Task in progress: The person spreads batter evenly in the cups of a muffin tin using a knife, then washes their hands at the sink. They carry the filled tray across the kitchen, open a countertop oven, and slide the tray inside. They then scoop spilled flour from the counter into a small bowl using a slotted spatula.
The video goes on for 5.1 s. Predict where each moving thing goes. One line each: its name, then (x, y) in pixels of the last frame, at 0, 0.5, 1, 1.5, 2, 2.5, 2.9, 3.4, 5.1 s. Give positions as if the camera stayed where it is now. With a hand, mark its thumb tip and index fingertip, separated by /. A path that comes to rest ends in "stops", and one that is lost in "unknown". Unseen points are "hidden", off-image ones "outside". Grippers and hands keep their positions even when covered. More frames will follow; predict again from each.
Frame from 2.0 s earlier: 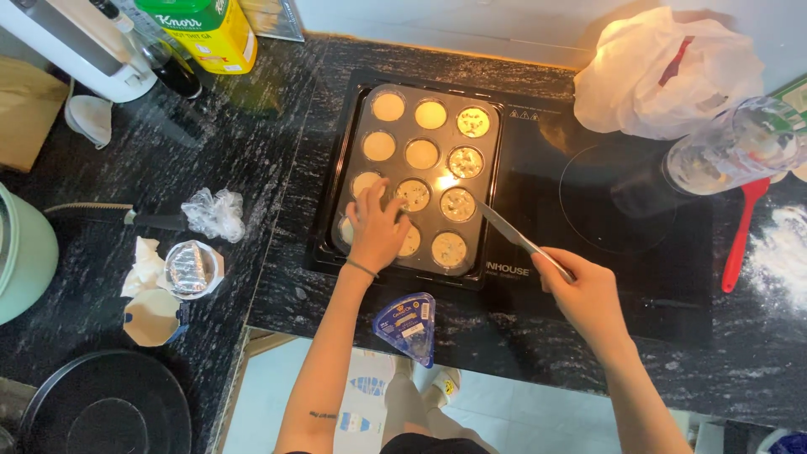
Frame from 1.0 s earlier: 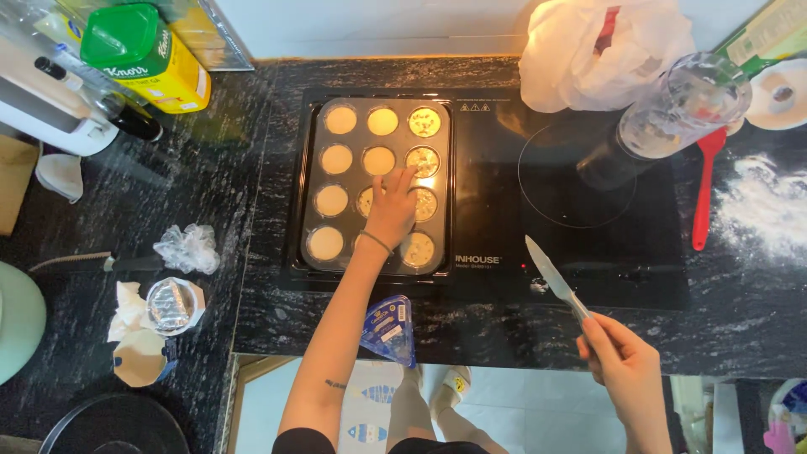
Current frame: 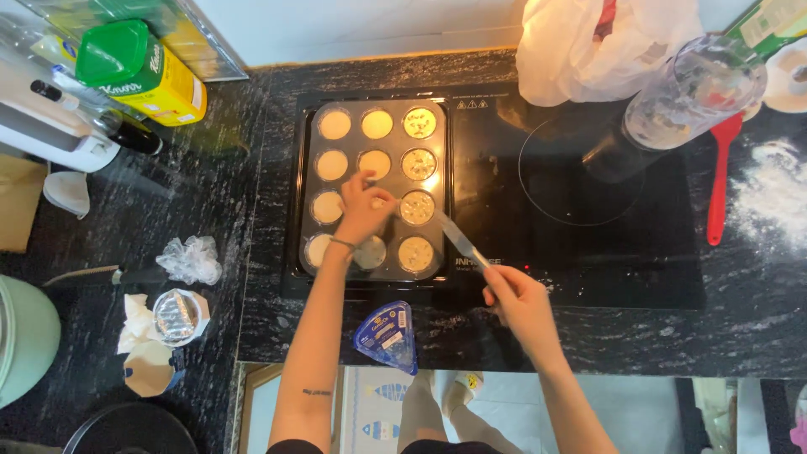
silver knife: (469, 250) (509, 264) (528, 273) (549, 308) (516, 354) (406, 335) (324, 335) (253, 328) outside
blue triangular cheese package: (388, 335) (388, 335) (388, 335) (388, 335) (388, 335) (375, 340) (294, 362) (244, 339) (244, 339)
left hand: (394, 206)/(390, 206) (368, 205)/(364, 203) (370, 208)/(371, 205) (379, 210)/(381, 209) (336, 327)/(345, 318) (352, 339)/(348, 325) (248, 406)/(249, 386) outside/(176, 451) outside
right hand: (488, 274)/(477, 276) (533, 294)/(522, 290) (553, 304)/(540, 298) (574, 345)/(557, 334) (491, 393)/(498, 396) (390, 366)/(401, 368) (315, 374)/(323, 369) (247, 367)/(258, 341) outside

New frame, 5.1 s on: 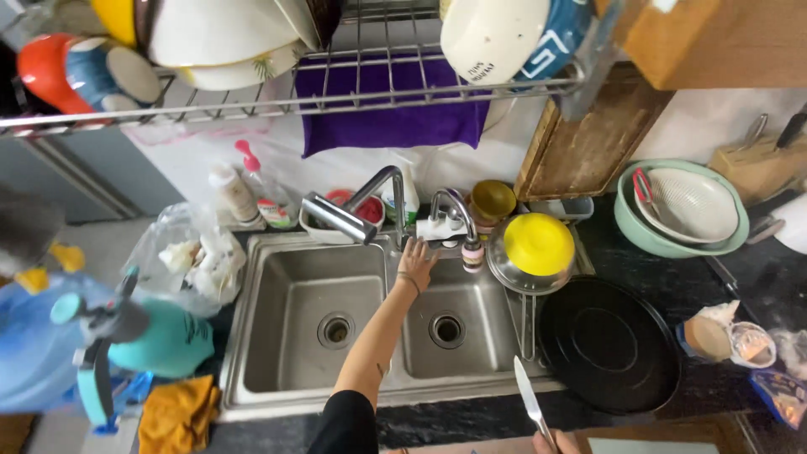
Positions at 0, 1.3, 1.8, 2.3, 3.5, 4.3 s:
silver knife: (533, 407) (466, 313) (382, 282) (374, 277) (366, 277) (368, 273)
left hand: (428, 274)/(439, 249) (361, 248)/(358, 243) (344, 265)/(347, 269) (334, 264)/(349, 272) (359, 265)/(367, 267) (353, 264)/(354, 269)
right hand: (537, 433)/(542, 436) (476, 333)/(484, 319) (387, 289)/(393, 282) (382, 286)/(386, 279) (371, 277)/(369, 287) (379, 279)/(375, 289)

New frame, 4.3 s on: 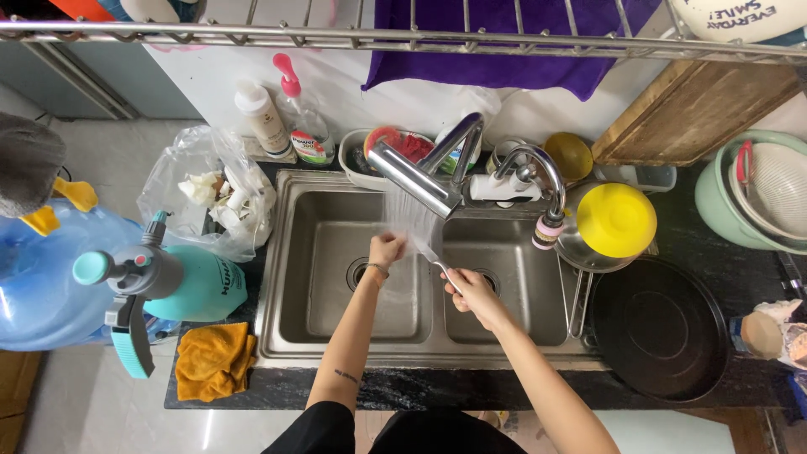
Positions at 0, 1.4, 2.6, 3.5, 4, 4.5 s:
silver knife: (436, 261) (427, 258) (535, 343) (664, 347) hidden hidden
left hand: (403, 236)/(403, 241) (414, 241)/(418, 245) (406, 248)/(404, 254) (480, 257)/(480, 246) (408, 375)/(410, 355) outside
right hand: (451, 271)/(441, 280) (436, 264)/(428, 273) (546, 361)/(553, 341) (662, 371)/(667, 364) unknown

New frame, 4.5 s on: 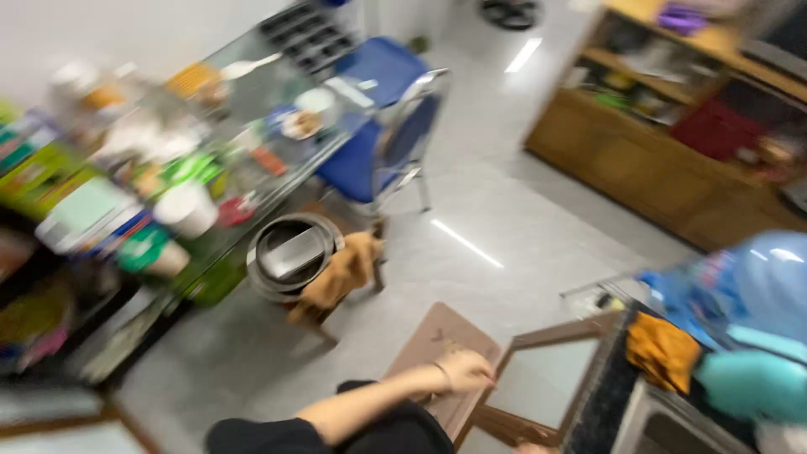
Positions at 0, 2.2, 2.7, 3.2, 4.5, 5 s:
tan hand towel: (340, 275) hidden hidden (317, 249) hidden hidden

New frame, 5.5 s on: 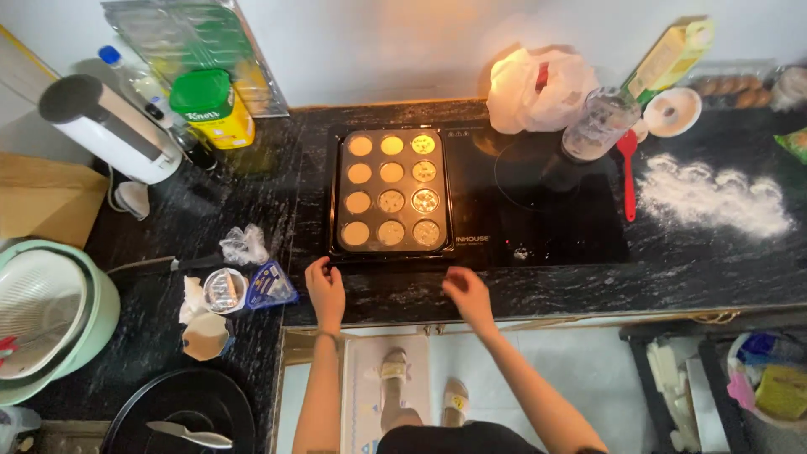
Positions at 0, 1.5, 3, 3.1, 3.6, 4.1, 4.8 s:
filled muffin tin on black baking tray: (392, 189) (392, 189) (419, 234) (418, 233) (416, 234) (415, 222) (387, 239)
left hand: (335, 268)/(328, 259) (332, 239)/(351, 224) (358, 210)/(355, 203) (357, 210)/(354, 205) (351, 210)/(346, 206) (352, 295)/(345, 287) (389, 322)/(391, 322)
right hand: (445, 285)/(449, 275) (324, 325)/(328, 325) (465, 286)/(473, 287) (465, 283)/(473, 287) (464, 289)/(472, 295) (427, 301)/(426, 304) (413, 167)/(415, 167)

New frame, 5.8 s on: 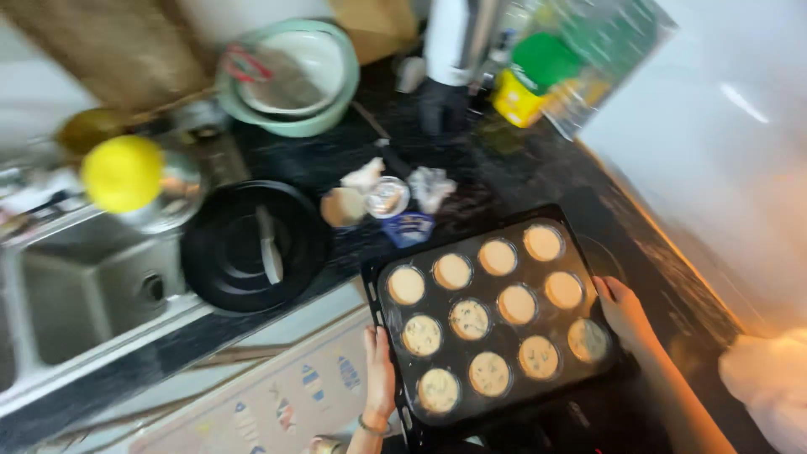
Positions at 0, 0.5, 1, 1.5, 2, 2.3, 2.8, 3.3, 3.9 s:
filled muffin tin on black baking tray: (493, 317) (285, 440) outside outside outside outside outside outside outside
left hand: (378, 337)/(379, 327) outside outside outside outside outside outside outside outside
right hand: (595, 282)/(591, 284) (361, 325)/(371, 326) outside outside outside outside outside outside outside

